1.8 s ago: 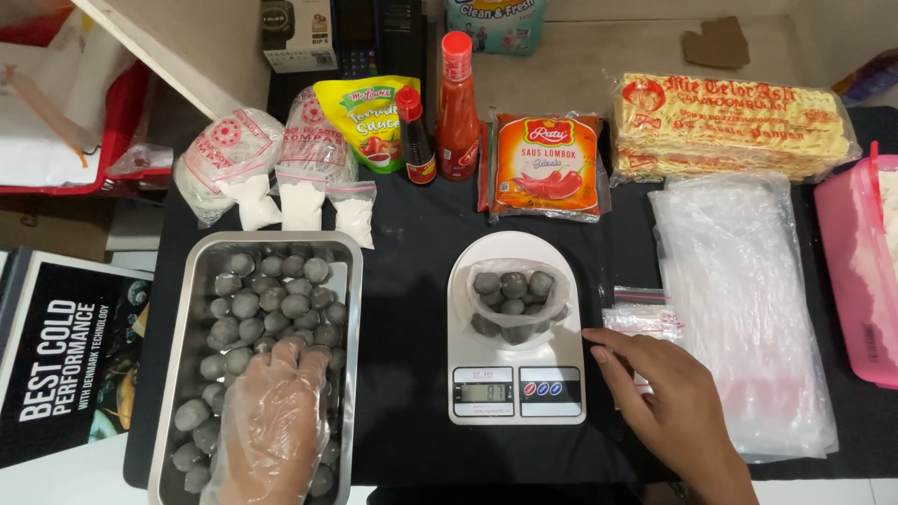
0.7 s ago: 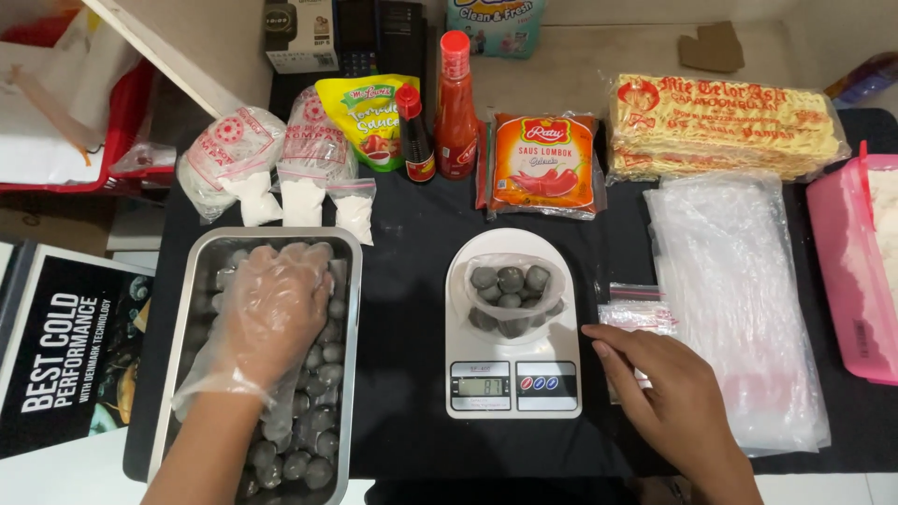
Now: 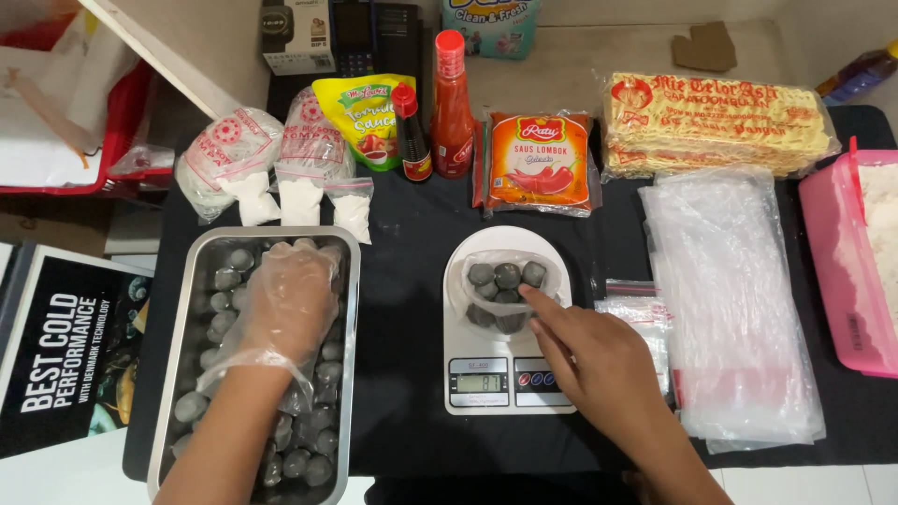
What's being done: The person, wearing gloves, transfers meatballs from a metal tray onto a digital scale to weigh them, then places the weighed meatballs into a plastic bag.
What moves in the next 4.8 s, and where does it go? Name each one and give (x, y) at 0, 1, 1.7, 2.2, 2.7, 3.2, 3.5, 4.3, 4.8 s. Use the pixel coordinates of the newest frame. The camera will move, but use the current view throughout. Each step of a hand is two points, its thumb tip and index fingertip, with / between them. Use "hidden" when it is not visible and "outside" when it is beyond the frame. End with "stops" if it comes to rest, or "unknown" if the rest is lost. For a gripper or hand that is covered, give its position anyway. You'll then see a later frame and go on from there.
clear plastic bag of meatballs: (505, 292) (528, 292) (516, 289) (523, 292) (526, 292) (530, 290) (528, 290) (525, 285) (502, 288)
left hand: (309, 285)/(323, 282) (522, 287)/(509, 307) (492, 326)/(507, 298) (484, 315)/(495, 312) (506, 311)/(503, 308) (514, 314)/(507, 308) (514, 313)/(505, 305) (506, 321)/(506, 303) (342, 276)/(349, 263)
right hand: (538, 330)/(525, 293) (549, 328)/(529, 311) (546, 290)/(555, 257) (562, 286)/(552, 264) (562, 289)/(550, 266) (564, 290)/(546, 270) (564, 286)/(545, 266) (553, 282)/(540, 263) (562, 300)/(550, 283)

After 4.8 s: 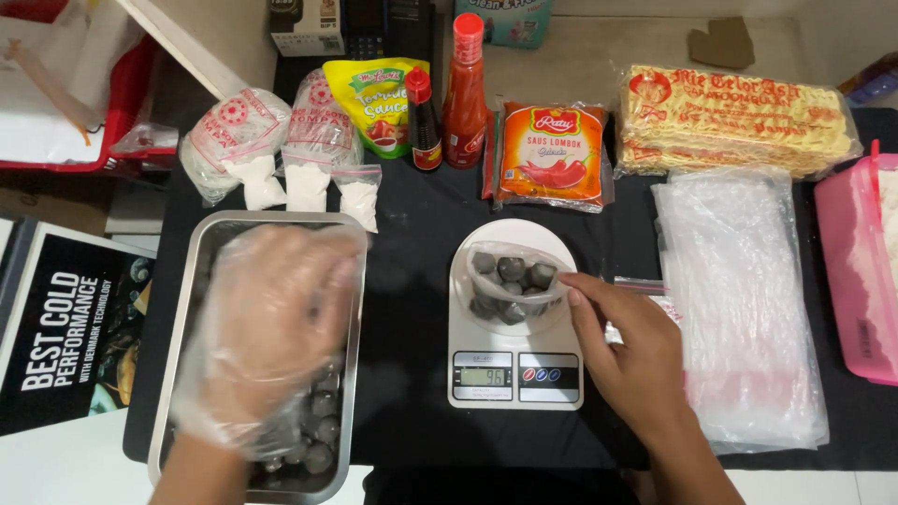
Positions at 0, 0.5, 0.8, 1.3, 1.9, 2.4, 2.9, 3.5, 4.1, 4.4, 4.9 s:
clear plastic bag of meatballs: (512, 282) (512, 282) (512, 282) (513, 285) (539, 282) (543, 286) (551, 286) (552, 286) (526, 278) (532, 285) (530, 291)
gray meatball: hidden hidden hidden (358, 257) (535, 281) hidden hidden hidden hidden hidden hidden
left hand: (353, 265)/(361, 252) (299, 293)/(316, 271) (308, 295)/(336, 277) (365, 272)/(361, 239) (506, 282)/(506, 299) (531, 284)/(525, 306) (537, 278)/(534, 295) (541, 282)/(541, 295) (498, 257)/(487, 249) (489, 280)/(491, 289) (502, 279)/(506, 290)
right hand: (575, 297)/(563, 279) (595, 323)/(585, 306) (591, 323)/(580, 306) (557, 328)/(544, 312) (558, 305)/(549, 292) (562, 274)/(549, 256) (577, 277)/(562, 264) (577, 275)/(563, 260) (568, 266)/(569, 258) (575, 275)/(580, 267) (565, 291)/(574, 281)

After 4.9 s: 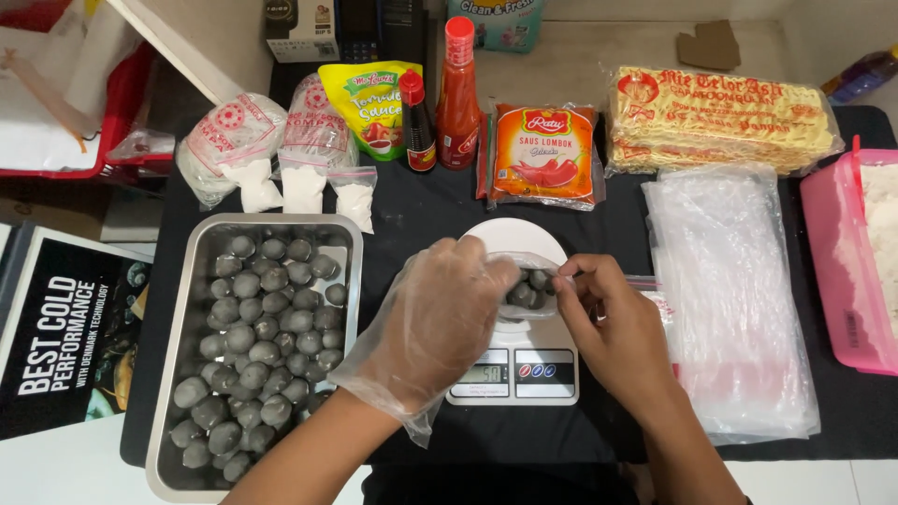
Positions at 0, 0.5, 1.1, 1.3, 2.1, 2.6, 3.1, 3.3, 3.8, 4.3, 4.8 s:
clear plastic bag of meatballs: (525, 286) (544, 282) (544, 280) (547, 281) (524, 281) (520, 282) (512, 265) (512, 265) (515, 275) (511, 262) (509, 262)
left hand: (497, 274)/(502, 286) (524, 285)/(530, 298) (528, 309)/(534, 315) (536, 299)/(548, 306) (499, 265)/(489, 254) (496, 260)/(485, 239) (489, 235)/(465, 195) (461, 221)/(443, 186) (478, 252)/(488, 230) (481, 235)/(465, 213) (492, 234)/(496, 229)
right hand: (560, 287)/(568, 277) (571, 285)/(572, 269) (571, 289)/(557, 270) (571, 289)/(556, 270) (565, 282)/(559, 258) (559, 268)/(556, 247) (572, 255)/(570, 236) (602, 247)/(599, 229) (562, 269)/(556, 267) (568, 248)/(564, 252) (559, 256)/(546, 257)

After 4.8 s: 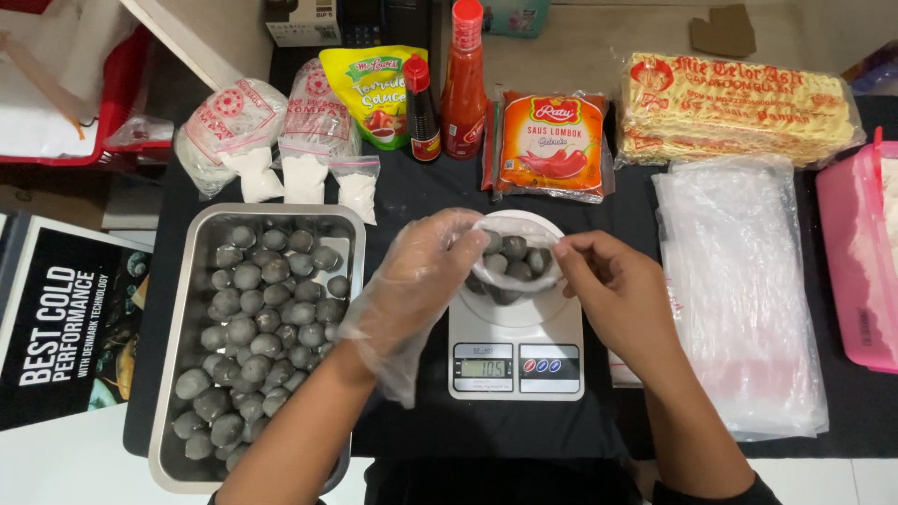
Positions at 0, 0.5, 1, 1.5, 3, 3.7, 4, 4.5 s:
clear plastic bag of meatballs: (515, 258) (525, 294) (527, 306) (538, 340) (539, 333) (548, 320) (539, 301) (530, 272)
left hand: (498, 230)/(502, 224) (496, 297)/(496, 286) (472, 305)/(477, 272) (494, 351)/(499, 324) (475, 335)/(506, 298) (522, 354)/(497, 350) (502, 295)/(469, 315) (498, 307)/(493, 288)
right hand: (566, 252)/(553, 253) (574, 304)/(567, 290) (584, 323)/(592, 320) (588, 335)/(586, 332) (595, 347)/(599, 343) (604, 321)/(616, 324) (575, 310)/(594, 299) (582, 308)/(593, 303)

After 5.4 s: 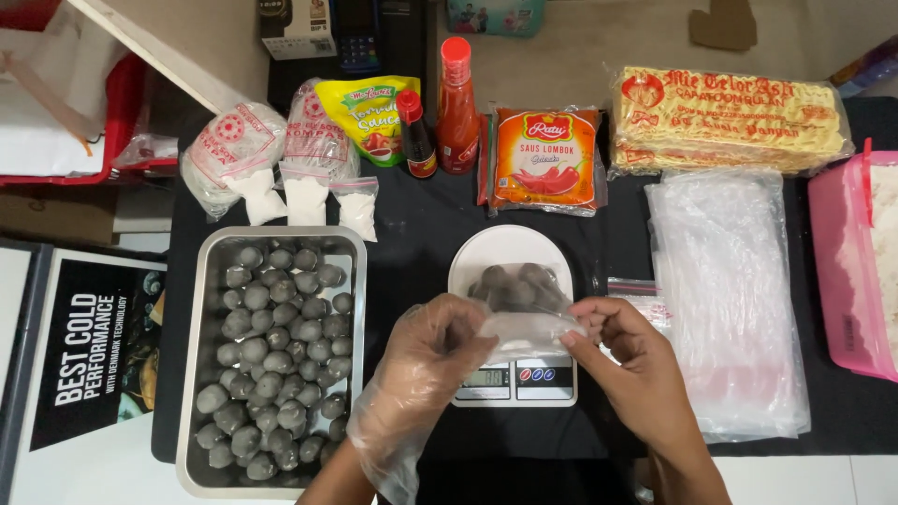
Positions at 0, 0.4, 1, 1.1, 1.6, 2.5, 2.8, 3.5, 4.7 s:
clear plastic bag of meatballs: (522, 303) (520, 305) (520, 286) (516, 278) (520, 285) (521, 294) (530, 306) (525, 329) (521, 328)
left hand: (494, 339)/(484, 339) (480, 334)/(483, 332) (477, 280)/(485, 272) (478, 291)/(477, 276) (492, 299)/(494, 295) (477, 309)/(469, 313) (494, 336)/(495, 317) (508, 402)/(498, 394) (506, 387)/(488, 390)
right hand: (568, 336)/(570, 318) (575, 329)/(581, 324) (581, 282)/(582, 279) (576, 290)/(578, 282) (573, 299)/(576, 295) (575, 301)/(585, 299) (581, 326)/(598, 325) (572, 374)/(604, 401) (571, 379)/(572, 363)

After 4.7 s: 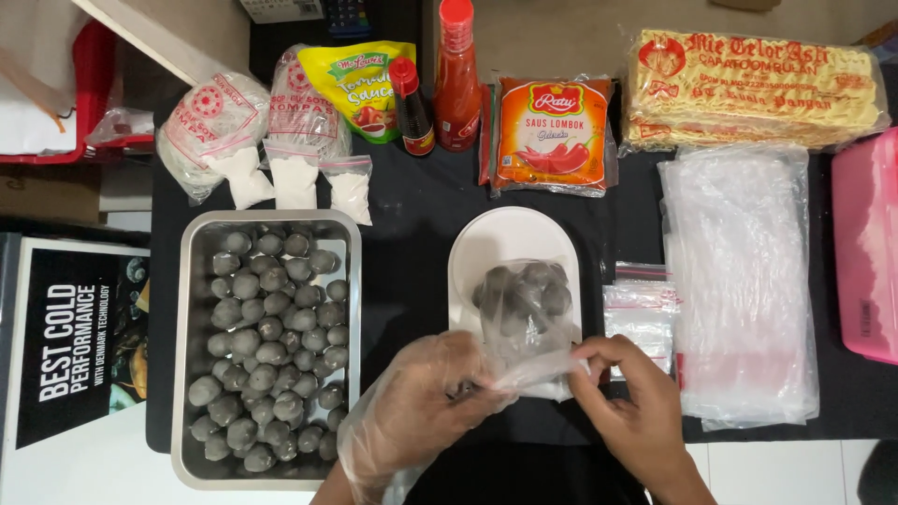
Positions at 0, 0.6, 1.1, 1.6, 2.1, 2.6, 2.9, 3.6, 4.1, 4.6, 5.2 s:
clear plastic bag of meatballs: (526, 320) (530, 322) (527, 328) (530, 329) (528, 326) (525, 329) (529, 330) (529, 329) (531, 331) stops
left hand: (512, 386)/(492, 390) (506, 408)/(513, 386) (488, 378)/(480, 357) (514, 399)/(507, 383) (533, 396)/(521, 394) (498, 397)/(503, 358) (518, 416)/(514, 407) (498, 378)/(489, 362) (511, 392)/(477, 401) (488, 370)/(516, 318) (506, 414)/(504, 375)
right hand: (577, 371)/(579, 355) (586, 359)/(607, 363) (575, 367)/(601, 385) (571, 361)/(602, 387) (562, 363)/(591, 382) (562, 368)/(599, 395) (563, 365)/(606, 397) (589, 373)/(606, 388) (580, 369)/(604, 375) (591, 369)/(615, 381) (600, 418)/(611, 422)

